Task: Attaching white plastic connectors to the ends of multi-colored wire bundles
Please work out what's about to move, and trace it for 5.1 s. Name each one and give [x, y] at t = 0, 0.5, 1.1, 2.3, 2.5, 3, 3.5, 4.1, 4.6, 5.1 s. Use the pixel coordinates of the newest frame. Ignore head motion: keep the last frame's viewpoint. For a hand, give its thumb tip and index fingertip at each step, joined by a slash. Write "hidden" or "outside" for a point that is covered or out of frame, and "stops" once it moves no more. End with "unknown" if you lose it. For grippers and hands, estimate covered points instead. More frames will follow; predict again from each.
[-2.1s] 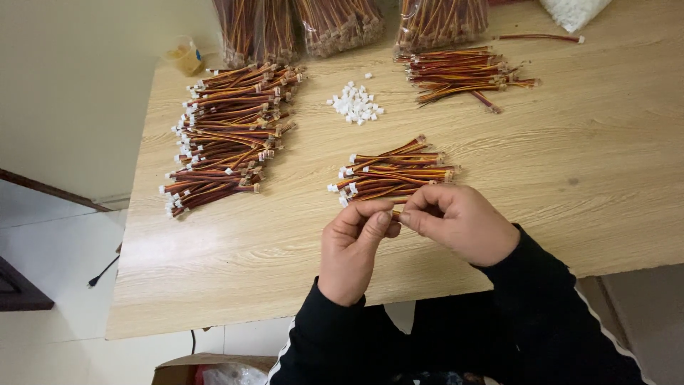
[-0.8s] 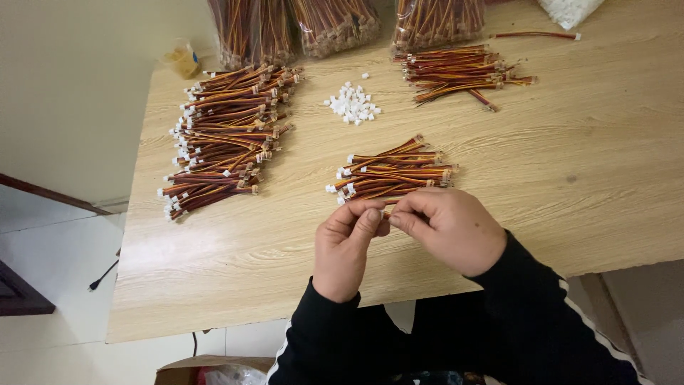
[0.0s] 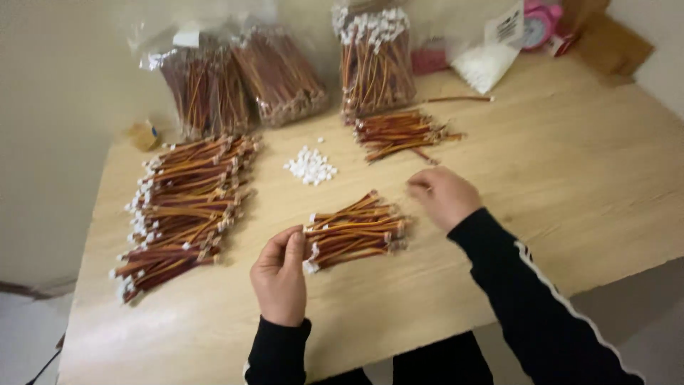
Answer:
red, yellow and brown wire bundle: hidden hidden hidden [431, 98] [380, 167] [364, 258] [369, 259] [370, 252] [380, 262] [395, 238]
left hand: [299, 237]/[303, 231] [302, 242]/[298, 229] [310, 245]/[310, 233] [312, 264]/[308, 246] [334, 263]/[313, 232] [363, 270]/[368, 256] [353, 272]/[359, 271] [338, 275]/[341, 288] [347, 279]/[348, 290] [353, 275]/[357, 288]
right hand: [409, 189]/[411, 187] [457, 141]/[450, 132] [429, 131]/[431, 129] [468, 91]/[468, 84] [437, 151]/[434, 144] [374, 258]/[369, 239] [386, 246]/[383, 246] [409, 233]/[402, 231] [405, 235]/[410, 255] [371, 247]/[381, 277]

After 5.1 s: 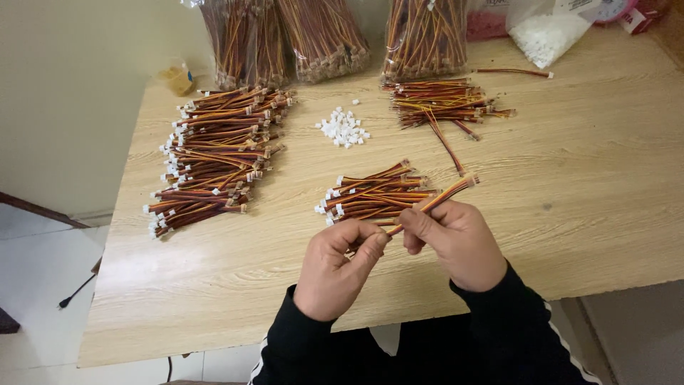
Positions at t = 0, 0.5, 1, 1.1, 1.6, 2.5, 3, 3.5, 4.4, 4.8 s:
red, yellow and brown wire bundle: [430, 204] [435, 199] [411, 196] [419, 199] [431, 224] [424, 214] [420, 203] [454, 178] [465, 168] [449, 201]
small white plastic connector: [356, 102] [356, 102] [356, 102] [356, 102] [356, 102] [356, 102] [356, 102] [356, 102] [365, 151] [372, 189]
left hand: [383, 236]/[384, 249] [381, 233]/[383, 243] [367, 221]/[370, 227] [370, 223]/[373, 227] [377, 230]/[381, 225] [376, 223]/[378, 224] [371, 202]/[373, 208] [358, 122]/[360, 121] [362, 80]/[356, 87] [372, 193]/[379, 184]
right hand: [403, 211]/[408, 242] [398, 215]/[408, 246] [398, 234]/[396, 246] [396, 234]/[392, 234] [396, 225]/[397, 232] [388, 222]/[392, 226] [387, 206]/[390, 213] [427, 169]/[426, 180] [440, 162]/[441, 173] [424, 199]/[422, 211]

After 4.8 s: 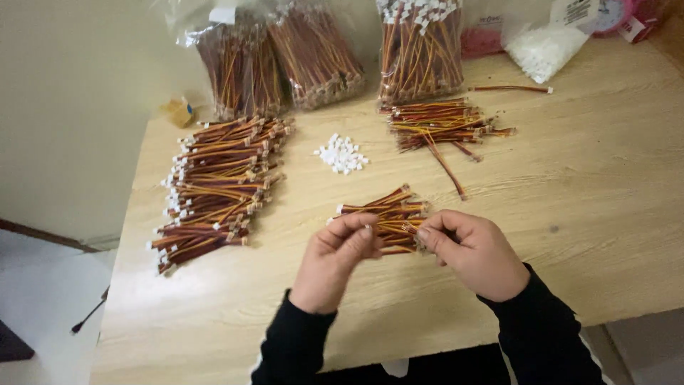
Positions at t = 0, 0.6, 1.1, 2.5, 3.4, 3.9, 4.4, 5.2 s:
red, yellow and brown wire bundle: [449, 235] [435, 268] [426, 278] [454, 267] [443, 265] [435, 260] [452, 267] [462, 262]
left hand: [369, 231]/[376, 220] [373, 262]/[386, 256] [364, 263]/[373, 257] [374, 280]/[381, 281] [373, 270]/[379, 271] [367, 264]/[373, 258] [377, 263]/[381, 256] [379, 278]/[383, 272]
right hand: [423, 233]/[422, 246] [402, 264]/[410, 276] [402, 275]/[400, 280] [394, 274]/[409, 280] [391, 262]/[392, 268] [401, 260]/[400, 267] [396, 264]/[398, 268] [395, 273]/[405, 272]

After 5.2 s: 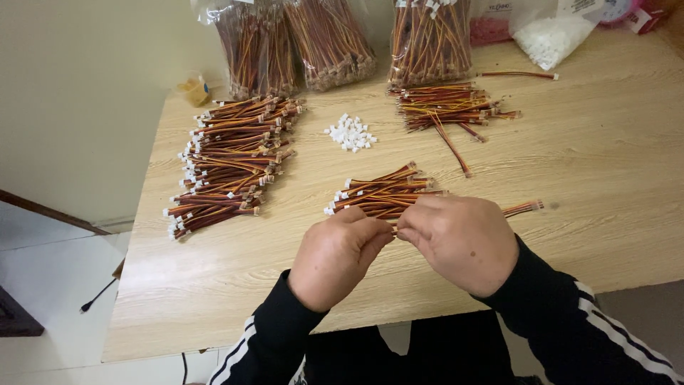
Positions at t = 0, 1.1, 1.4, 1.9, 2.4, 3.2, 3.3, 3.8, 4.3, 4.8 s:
red, yellow and brown wire bundle: [466, 219] [464, 217] [462, 219] [462, 218] [443, 211] [434, 222] [438, 222] [448, 220] [438, 222] [434, 222]
left hand: [387, 234]/[390, 229] [389, 230]/[394, 228] [391, 231]/[395, 226] [389, 230]/[394, 229] [366, 213]/[379, 200] [373, 222]/[381, 215] [378, 224]/[384, 220] [378, 221]/[385, 224] [368, 220]/[375, 206] [371, 226]/[374, 210]
right hand: [402, 231]/[411, 231] [403, 230]/[410, 232] [405, 228]/[412, 232] [404, 227]/[408, 232] [410, 213]/[407, 216] [399, 226]/[399, 231] [399, 228]/[398, 232] [398, 225]/[400, 228] [406, 226]/[405, 233] [402, 227]/[401, 234]

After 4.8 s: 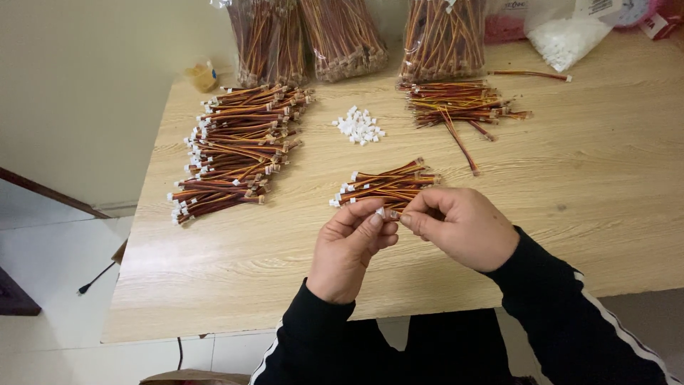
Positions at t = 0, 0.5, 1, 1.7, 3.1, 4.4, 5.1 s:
red, yellow and brown wire bundle: [442, 216] [445, 219] [448, 222] [457, 222] [457, 220] [458, 220] [454, 216]

